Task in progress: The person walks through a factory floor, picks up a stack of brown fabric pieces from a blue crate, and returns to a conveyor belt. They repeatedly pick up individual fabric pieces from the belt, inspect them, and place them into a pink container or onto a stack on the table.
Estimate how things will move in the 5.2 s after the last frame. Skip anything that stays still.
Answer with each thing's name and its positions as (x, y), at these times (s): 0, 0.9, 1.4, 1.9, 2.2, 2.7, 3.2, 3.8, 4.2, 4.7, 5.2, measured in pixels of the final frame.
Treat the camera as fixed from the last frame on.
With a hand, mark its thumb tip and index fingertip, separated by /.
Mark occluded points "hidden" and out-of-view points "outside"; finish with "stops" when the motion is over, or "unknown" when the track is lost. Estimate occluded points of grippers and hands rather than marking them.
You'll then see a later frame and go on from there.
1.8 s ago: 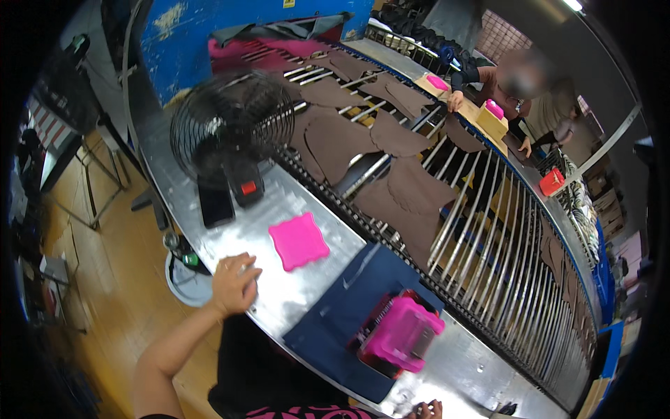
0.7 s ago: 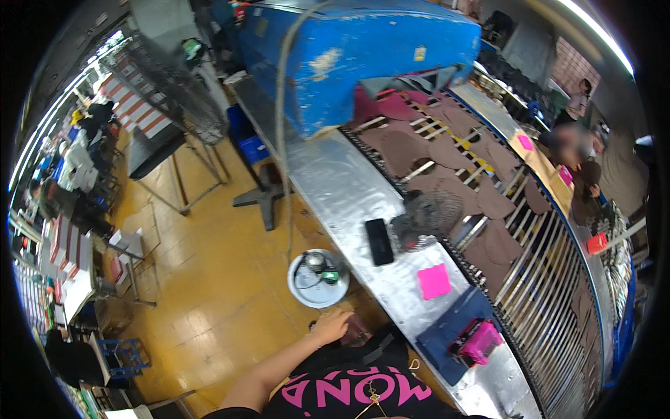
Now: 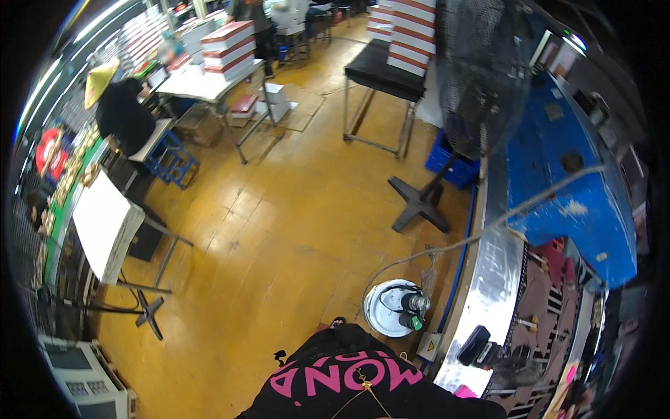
left hand: (269, 382)/(268, 383) (283, 214)/(281, 214) (237, 218)/(234, 224) (284, 78)/(284, 79) (273, 94)/(270, 98) (298, 53)/(296, 55) (314, 38)/(313, 40) (327, 24)/(326, 25) (351, 12)/(351, 13) (349, 12)/(348, 13) (378, 7)/(378, 8)
right hand: (420, 364)/(425, 360) (366, 247)/(367, 248) (353, 156)/(355, 160) (329, 108)/(331, 112) (326, 57)/(328, 58) (346, 62)/(348, 65) (355, 52)/(356, 54) (364, 26)/(365, 28) (372, 22)/(372, 24) (384, 16)/(386, 18) (400, 3)/(402, 4)

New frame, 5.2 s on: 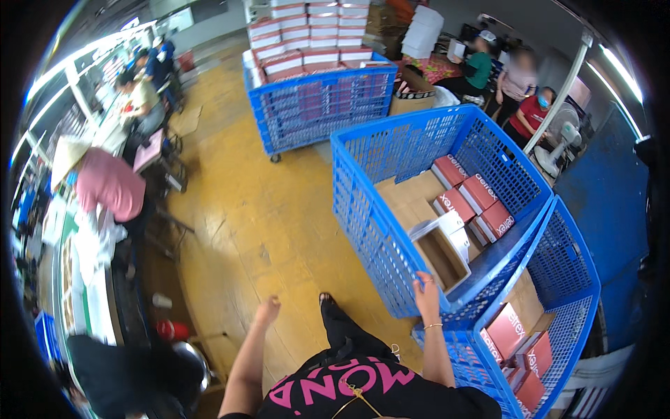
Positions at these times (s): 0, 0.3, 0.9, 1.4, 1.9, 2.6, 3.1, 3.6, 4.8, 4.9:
left hand: (280, 307)/(277, 302) (257, 317)/(257, 320) (262, 185)/(261, 183) (296, 196)/(296, 201) (302, 177)/(304, 177) (296, 186)/(296, 188) (301, 189)/(302, 190) (301, 191)/(298, 193) (345, 125)/(345, 129) (352, 125)/(351, 129)
right hand: (415, 282)/(418, 274) (410, 193)/(419, 190) (394, 209)/(393, 223) (392, 222)/(390, 230) (390, 223)/(388, 231) (391, 219)/(389, 229) (390, 219)/(387, 228) (390, 221)/(387, 232) (367, 148)/(376, 159) (367, 148)/(376, 159)

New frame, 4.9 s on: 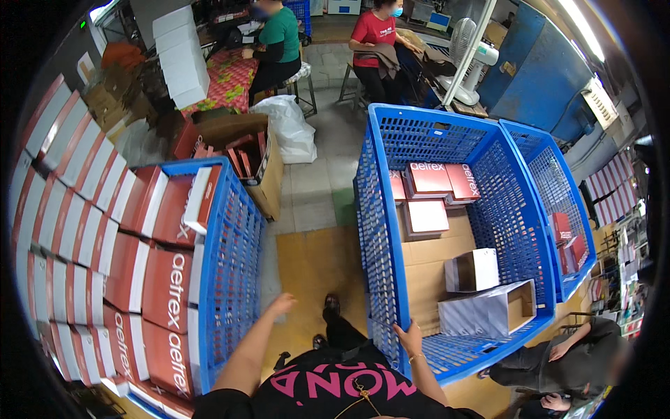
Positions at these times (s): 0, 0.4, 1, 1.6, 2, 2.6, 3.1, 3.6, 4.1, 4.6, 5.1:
stack of brown fabric pieces: (384, 58) (384, 58) (384, 58) (390, 64) (397, 59) (479, 243) outside outside outside (570, 403) (604, 336)
left hand: (296, 300)/(294, 299) (330, 174)/(329, 181) (365, 74)/(363, 82) (373, 63)/(378, 69) (389, 72)/(396, 75) (434, 217)/(434, 234) outside outside (521, 413)/(517, 406) (559, 394)/(554, 390) (590, 334)/(587, 325)
right hand: (393, 325)/(409, 319) (391, 338)/(405, 328) (380, 268)/(401, 284) (359, 240)/(377, 254) (304, 250)/(306, 261) (291, 333)/(292, 335) outside outside outside unknown

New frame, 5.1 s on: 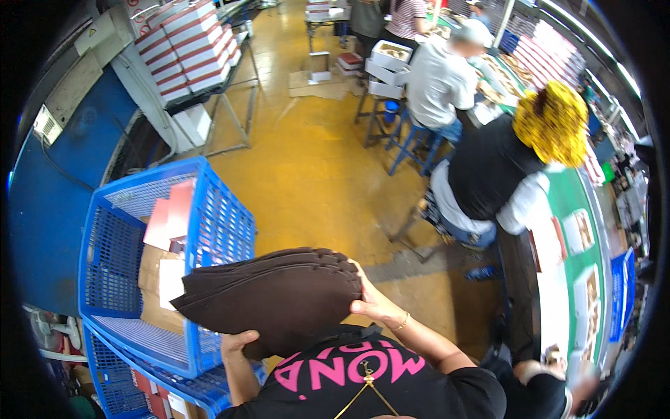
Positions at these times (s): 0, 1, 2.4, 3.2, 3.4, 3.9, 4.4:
stack of brown fabric pieces: (274, 299) (285, 63) (267, 8) (255, 3) (250, 9) outside outside
left hand: (258, 332)/(251, 304) (280, 55)/(280, 59) (264, 5)/(264, 7) (254, 4)/(253, 5) (248, 7)/(247, 9) outside (231, 17)/(227, 19)
right hand: (355, 306)/(339, 253) (320, 57)/(306, 66) (282, 3)/(278, 7) outside/(266, 0) (262, 6)/(257, 11) outside outside

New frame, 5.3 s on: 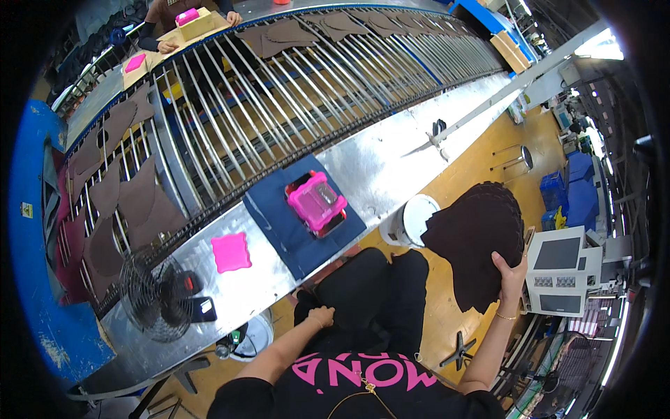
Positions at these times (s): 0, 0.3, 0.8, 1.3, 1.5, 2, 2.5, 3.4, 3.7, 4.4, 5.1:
stack of brown fabric pieces: (476, 239) (454, 170) (405, 146) (410, 139) (409, 138) (404, 131) (404, 130) (404, 140) stops
brown fabric piece: hidden hidden hidden hidden hidden hidden hidden (397, 92) (337, 106) (280, 171) (352, 174)
left hand: (331, 320)/(331, 313) (349, 289)/(340, 275) (344, 264)/(331, 252) (339, 254)/(327, 244) (338, 254)/(326, 244) (328, 268)/(317, 255) (328, 284)/(323, 273) (273, 202)/(267, 194) (282, 179)/(252, 160) (234, 247)/(228, 242) (315, 194)/(313, 190)
right hand: (495, 254)/(512, 235) (486, 174)/(487, 153) (426, 137)/(432, 124) (421, 145)/(435, 140) (422, 142)/(435, 135) (417, 138)/(435, 130) (426, 136)/(430, 128) (426, 121)/(426, 114) (380, 132)/(373, 122) (323, 185)/(318, 179) (385, 169)/(380, 164)

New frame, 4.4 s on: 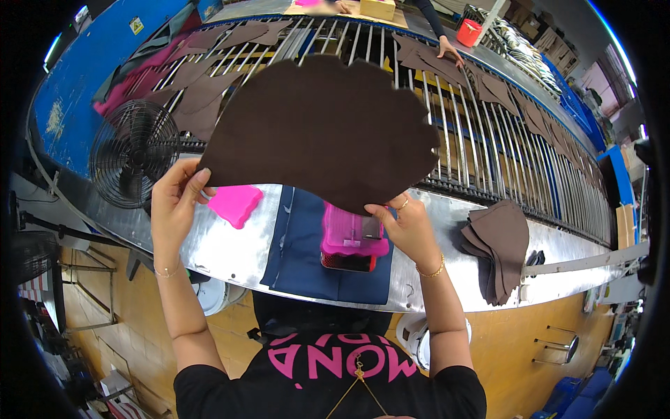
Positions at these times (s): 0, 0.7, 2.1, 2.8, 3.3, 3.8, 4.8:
brown fabric piece: (322, 131) (414, 227) (217, 100) (212, 98) stops
brown fabric piece: hidden hidden hidden (499, 234) (521, 175) (343, 122) (498, 199)
left hand: (206, 173)/(210, 165) (352, 211)/(353, 203) (209, 121)/(204, 124) (255, 105)/(244, 94) (334, 152)/(332, 117) (222, 159)/(227, 151) (412, 203)/(403, 198)
right hand: (370, 210)/(371, 199) (455, 258)/(453, 248) (487, 200)/(484, 198) (506, 266)/(520, 271) (543, 237)/(543, 227) (385, 205)/(388, 192) (514, 254)/(522, 243)

